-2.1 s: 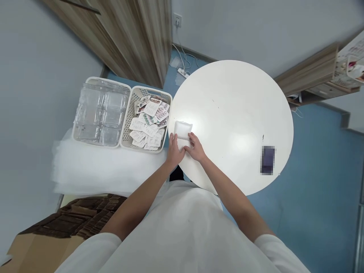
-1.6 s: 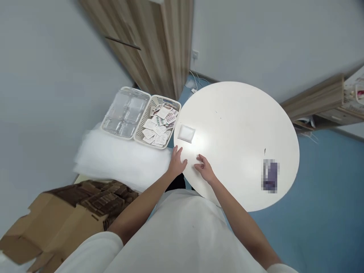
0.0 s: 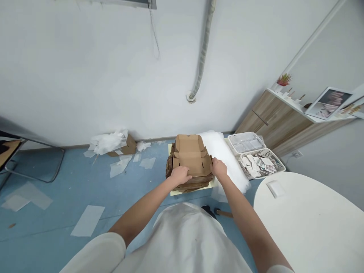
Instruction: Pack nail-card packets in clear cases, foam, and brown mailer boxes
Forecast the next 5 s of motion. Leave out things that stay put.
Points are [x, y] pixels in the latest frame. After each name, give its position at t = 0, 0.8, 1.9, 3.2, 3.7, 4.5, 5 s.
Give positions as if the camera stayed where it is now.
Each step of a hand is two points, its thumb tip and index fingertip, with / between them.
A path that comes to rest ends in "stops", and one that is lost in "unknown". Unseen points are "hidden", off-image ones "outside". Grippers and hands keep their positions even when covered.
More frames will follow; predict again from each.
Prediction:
brown cardboard mailer box: [190, 156] [192, 154] [238, 180] [314, 265] [313, 266] [301, 259] [305, 259]
left hand: [191, 178]/[189, 173] [189, 168]/[189, 172] [211, 176]/[206, 163] [291, 233]/[288, 228] [285, 245]/[291, 229] [281, 254]/[299, 249] [282, 251]/[309, 252]

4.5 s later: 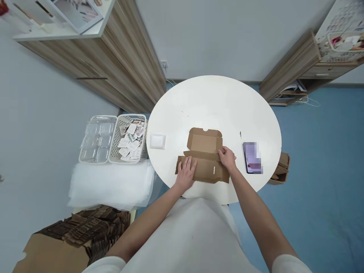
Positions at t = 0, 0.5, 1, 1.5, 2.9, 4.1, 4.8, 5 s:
brown cardboard mailer box: [204, 159] [203, 159] [200, 166] [196, 168] [197, 170] [197, 166] stops
left hand: [195, 178]/[197, 160] [194, 176]/[199, 156] [190, 184]/[196, 165] [176, 185]/[175, 173] [180, 176]/[181, 172] [186, 187]/[186, 162] [186, 191]/[186, 162] [187, 193]/[186, 163]
right hand: [220, 150]/[219, 151] [220, 159]/[218, 157] [204, 189]/[205, 165] [205, 190]/[205, 166] [198, 194]/[198, 170] [212, 182]/[223, 168] [211, 179]/[211, 175] [208, 178]/[210, 177]

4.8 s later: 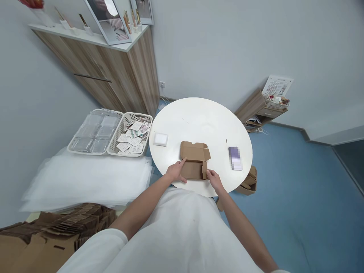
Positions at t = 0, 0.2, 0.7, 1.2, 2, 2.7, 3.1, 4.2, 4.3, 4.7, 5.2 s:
white foam-wrapped case: [161, 140] [161, 140] [161, 140] [161, 140] [161, 140] [161, 140] [161, 140] [159, 137] [163, 137] [203, 142] [223, 149]
brown cardboard mailer box: [194, 162] [194, 162] [198, 164] [202, 160] [209, 148] stops
left hand: [186, 184]/[186, 159] [187, 185]/[186, 160] [191, 187]/[189, 162] [195, 179]/[188, 160] [200, 169]/[194, 157] [201, 170]/[192, 158] [175, 159]/[169, 152] [162, 151]/[160, 144] [164, 151]/[163, 143] [193, 156]/[193, 146] [207, 164]/[205, 158]
right hand: [207, 171]/[206, 171] [204, 173]/[205, 174] [208, 178]/[209, 178] unknown

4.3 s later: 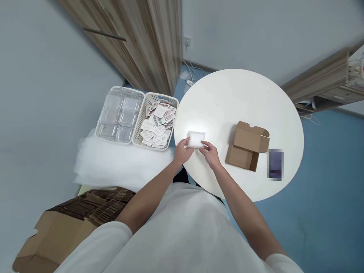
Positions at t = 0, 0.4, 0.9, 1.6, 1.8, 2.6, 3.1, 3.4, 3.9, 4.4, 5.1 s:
white foam-wrapped case: [196, 140] [260, 168] [289, 183] [339, 224] [339, 224] [339, 224] [339, 224] [339, 224] [339, 224] hidden hidden
brown cardboard mailer box: [247, 147] [247, 147] [247, 147] [249, 149] [248, 150] [239, 153] [242, 154] [245, 160] [246, 176] [246, 173] [237, 169]
left hand: [192, 148]/[191, 137] [228, 162]/[229, 150] [240, 169]/[239, 162] [236, 165]/[235, 154] [235, 163]/[228, 153] [225, 158]/[217, 152] [225, 142]/[222, 142] [226, 145]/[227, 143] [229, 161]/[232, 160] [236, 168]/[234, 162] [226, 178]/[228, 167]
right hand: [200, 149]/[201, 142] [241, 163]/[239, 156] [246, 167]/[245, 159] [252, 170]/[253, 161] [255, 170]/[257, 161] [256, 163]/[254, 156] [271, 148]/[253, 146] [276, 156]/[257, 151] [279, 175]/[259, 166] [270, 176]/[257, 166] [245, 186]/[245, 174]

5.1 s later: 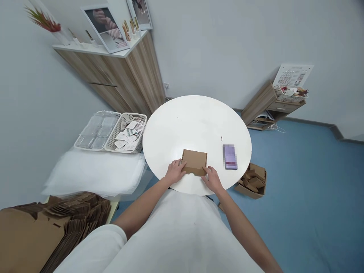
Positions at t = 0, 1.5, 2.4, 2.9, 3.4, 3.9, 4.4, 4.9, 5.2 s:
brown cardboard mailer box: [194, 162] [195, 161] [195, 165] [194, 169] [191, 176] [188, 176] [187, 178] [222, 189] [265, 201]
left hand: [185, 172]/[187, 162] [183, 160]/[183, 154] [183, 164]/[182, 158] [182, 175]/[183, 168] [182, 177]/[178, 167] [180, 175]/[180, 168] [179, 176]/[180, 169] [210, 186]/[212, 174] [254, 200]/[250, 186]
right hand: [203, 178]/[204, 168] [209, 159]/[206, 155] [208, 170]/[207, 162] [206, 179]/[206, 170] [198, 189]/[204, 178] [195, 185]/[202, 178] [191, 193]/[198, 184] [230, 215]/[238, 202] [269, 221]/[274, 215]

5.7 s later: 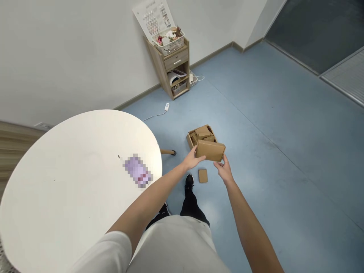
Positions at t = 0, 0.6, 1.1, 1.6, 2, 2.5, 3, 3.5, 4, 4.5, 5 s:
brown cardboard mailer box: [210, 150] [190, 142] hidden hidden hidden hidden hidden hidden hidden hidden hidden
left hand: [205, 158]/[198, 146] [148, 190]/[146, 175] outside outside outside outside outside outside outside outside outside
right hand: [214, 163]/[223, 154] [186, 173]/[190, 162] outside/[77, 258] outside outside outside outside outside outside outside outside

